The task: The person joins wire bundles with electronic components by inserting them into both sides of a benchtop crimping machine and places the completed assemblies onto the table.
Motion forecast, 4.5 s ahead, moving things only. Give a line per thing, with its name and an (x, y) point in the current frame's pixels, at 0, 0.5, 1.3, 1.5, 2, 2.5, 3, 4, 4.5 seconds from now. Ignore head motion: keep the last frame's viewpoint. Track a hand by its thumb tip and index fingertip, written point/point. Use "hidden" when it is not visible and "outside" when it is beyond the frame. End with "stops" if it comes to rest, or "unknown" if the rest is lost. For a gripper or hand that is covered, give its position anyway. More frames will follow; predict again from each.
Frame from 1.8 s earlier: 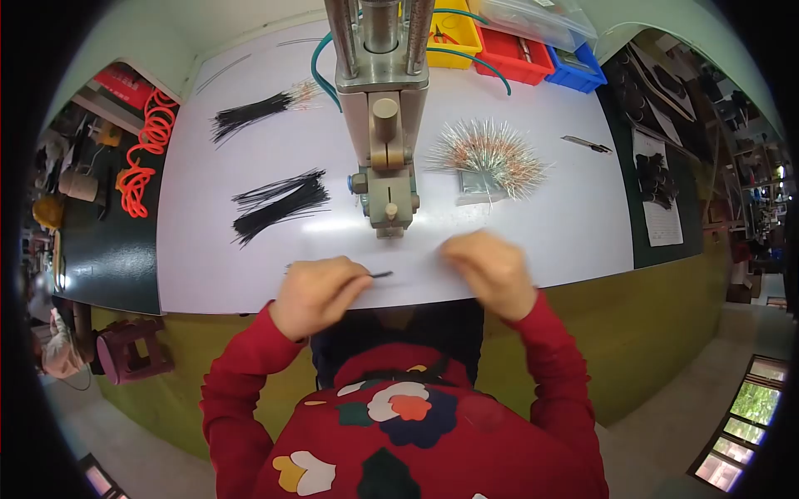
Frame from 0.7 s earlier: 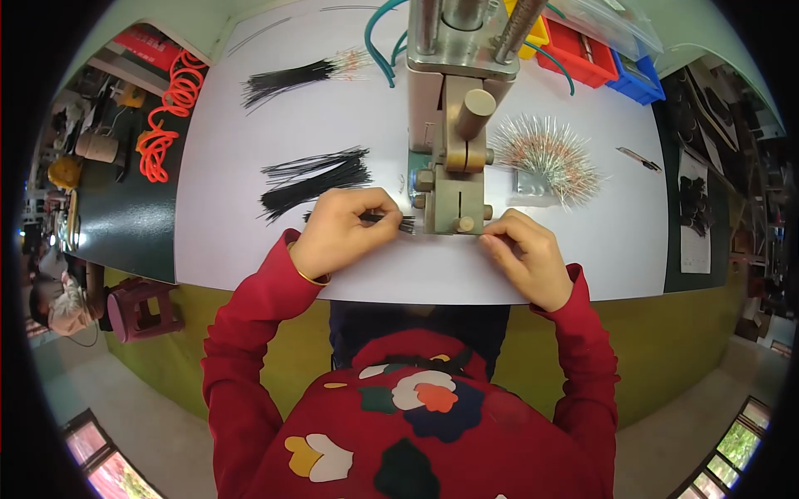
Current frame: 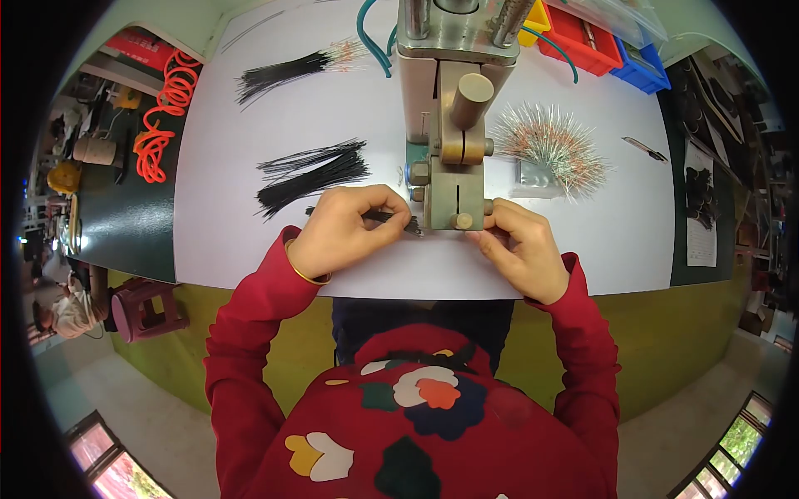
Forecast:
small bundle of black wires: (375, 217) (368, 211) (385, 218) (387, 217) (389, 216) (392, 216) (395, 219) (385, 218) (383, 214)
thin silver-lead component: (459, 232) hidden hidden hidden hidden hidden hidden (482, 218) hidden
left hand: (400, 224)/(401, 216) (396, 215)/(394, 211) (421, 224)/(416, 230) (419, 224)/(416, 227) (419, 225)/(418, 227) (422, 226)/(424, 227) (425, 232)/(424, 229) (412, 226)/(420, 226) (414, 221)/(415, 226)
right hand: (475, 233)/(478, 233) (478, 229)/(482, 229) (458, 229)/(464, 231) (456, 229)/(465, 231) (456, 228)/(462, 231) (456, 224)/(461, 229) (457, 225)/(464, 230) (596, 179)/(589, 171) (569, 190)/(565, 178)

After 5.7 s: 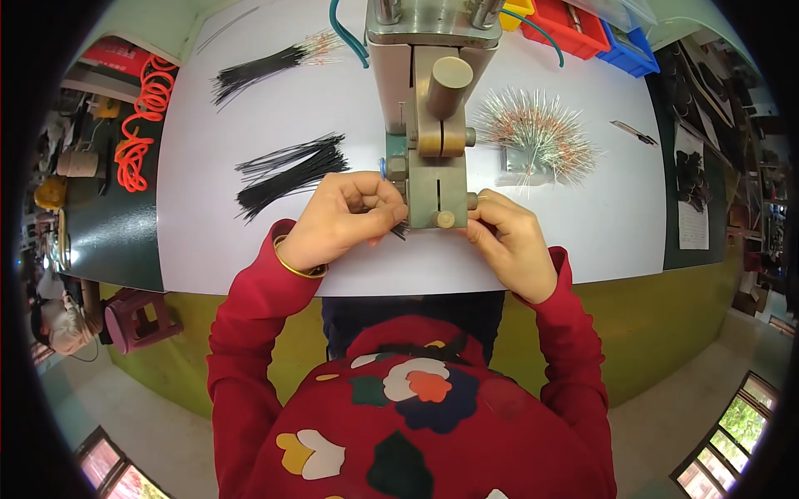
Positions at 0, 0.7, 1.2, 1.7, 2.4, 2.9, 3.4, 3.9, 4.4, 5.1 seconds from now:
small bundle of black wires: (362, 210) (368, 213) (368, 213) (373, 213) (375, 210) (378, 217) (370, 220) (351, 232) (329, 209) (335, 202)
thin silver-lead component: hidden hidden hidden hidden hidden hidden (456, 228) (428, 244) hidden hidden
thin silver-lead component: (454, 231) hidden hidden hidden hidden (470, 208) (459, 215) (431, 228) hidden hidden
left hand: (401, 215)/(398, 219) (401, 219)/(401, 221) (400, 220)/(401, 223) (399, 222)/(404, 223) (410, 218)/(415, 217) (413, 223)/(431, 206) (401, 234)/(400, 235) (381, 247)/(378, 253) (356, 213)/(355, 218) (363, 202)/(364, 209)
right hand: (459, 227)/(459, 222) (458, 221)/(461, 220) (442, 215)/(447, 215) (443, 213)/(450, 215) (443, 212)/(446, 214) (443, 212)/(443, 213) (537, 200)/(540, 188) (541, 191)/(542, 184) (540, 178)/(542, 172) (550, 181)/(555, 177)

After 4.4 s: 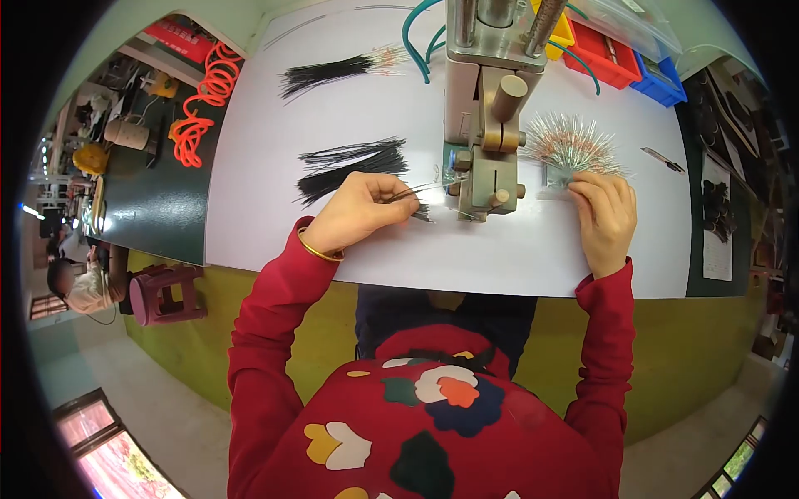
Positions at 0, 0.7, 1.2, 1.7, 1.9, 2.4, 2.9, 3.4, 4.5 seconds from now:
small bundle of black wires: (390, 200) (396, 195) (413, 198) (422, 196) (428, 194) (432, 202) stops
thin silver-lead component: hidden (568, 201) (569, 195) (496, 220) (502, 222) hidden hidden hidden hidden
left hand: (414, 206)/(412, 212) (421, 197)/(420, 205) (441, 205)/(440, 210) (447, 206)/(445, 211) (457, 204)/(454, 211) (456, 211)/(457, 215) (460, 211)/(471, 209) (458, 215)/(472, 208) (459, 211)/(478, 206)
right hand: (576, 192)/(578, 186) (585, 194)/(588, 190) (583, 197)/(585, 197) (508, 225)/(509, 224) (502, 225)/(503, 224) (488, 222)/(491, 219) stops

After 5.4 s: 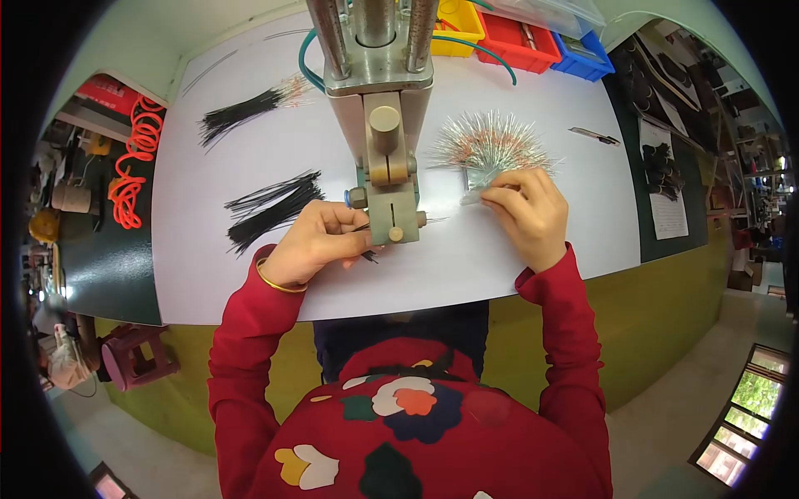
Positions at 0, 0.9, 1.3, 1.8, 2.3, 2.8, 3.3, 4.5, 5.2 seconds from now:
left hand: (372, 239)/(382, 241) (374, 241)/(374, 245) (373, 239)/(373, 244) (370, 234)/(373, 237) (370, 240)/(370, 246) (375, 239)/(379, 244) (374, 236)/(386, 234) (372, 238)/(392, 225) (371, 238)/(383, 236)
right hand: (494, 199)/(494, 192) (431, 243)/(434, 240) (437, 232)/(437, 230) (504, 196)/(499, 189) (447, 236)/(441, 233) (418, 239)/(413, 239) (410, 236)/(414, 239) (409, 235)/(415, 239) (434, 232)/(437, 235)

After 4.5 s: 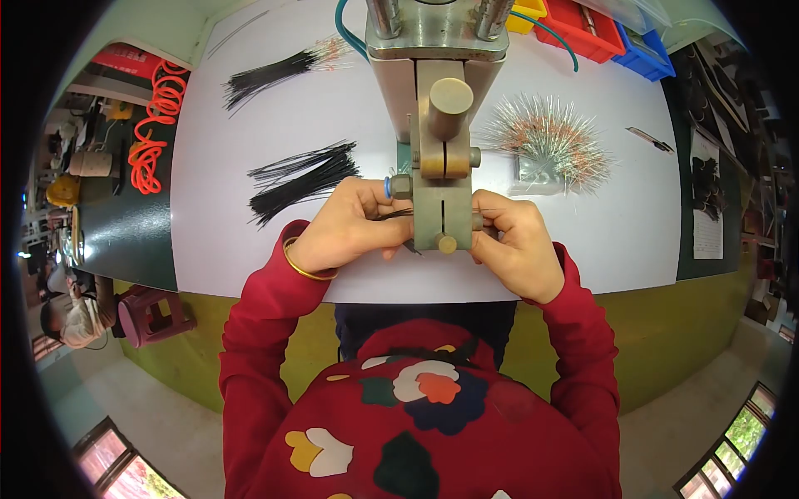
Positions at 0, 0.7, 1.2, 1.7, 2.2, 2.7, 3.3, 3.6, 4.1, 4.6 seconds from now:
left hand: (411, 228)/(436, 214) (410, 227)/(423, 225) (415, 230)/(419, 233) (413, 232)/(417, 235) (414, 229)/(427, 224) (413, 228)/(430, 220) (416, 229)/(439, 213) (414, 231)/(436, 210) (415, 232)/(437, 210) (406, 250)/(411, 251)
right hand: (453, 229)/(459, 233) (481, 226)/(483, 230) (467, 229)/(470, 233) (451, 231)/(458, 235) (450, 228)/(457, 232) (452, 227)/(457, 228) (451, 227)/(458, 229) (450, 228)/(457, 230) (452, 228)/(458, 228) (456, 221)/(455, 228)

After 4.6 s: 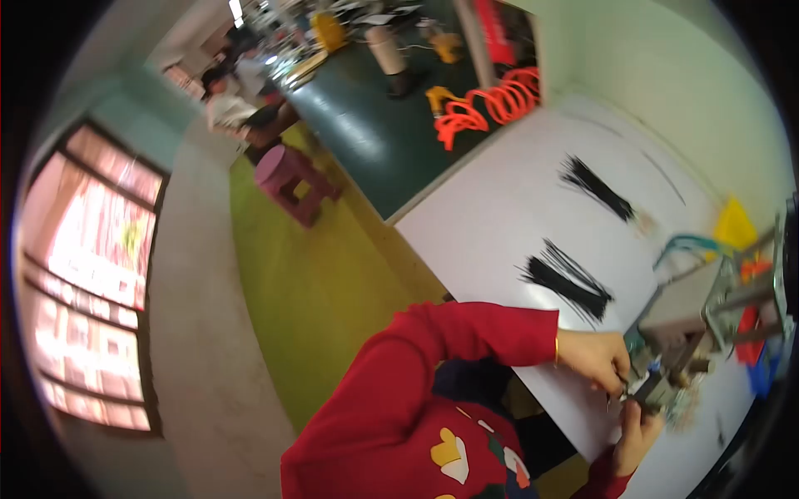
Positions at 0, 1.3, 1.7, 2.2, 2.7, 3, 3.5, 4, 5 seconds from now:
small bundle of black wires: (621, 375) (555, 414) (544, 412) (564, 393) (589, 351) (598, 358) (586, 362) (553, 402) (579, 419)
left hand: (615, 394)/(609, 395) (556, 425)/(552, 417) (549, 420)/(547, 416) (569, 405)/(565, 404) (599, 365)/(591, 365) (606, 372)/(598, 372) (591, 378)/(581, 380) (565, 397)/(559, 400) (581, 426)/(582, 424)
right hand: (634, 399)/(626, 402) (569, 429)/(577, 421) (561, 430)/(561, 429) (619, 437)/(622, 435) (665, 422)/(672, 419) (669, 422)/(674, 421) (677, 424)/(687, 418) (573, 422)/(572, 422) (587, 426)/(589, 423)

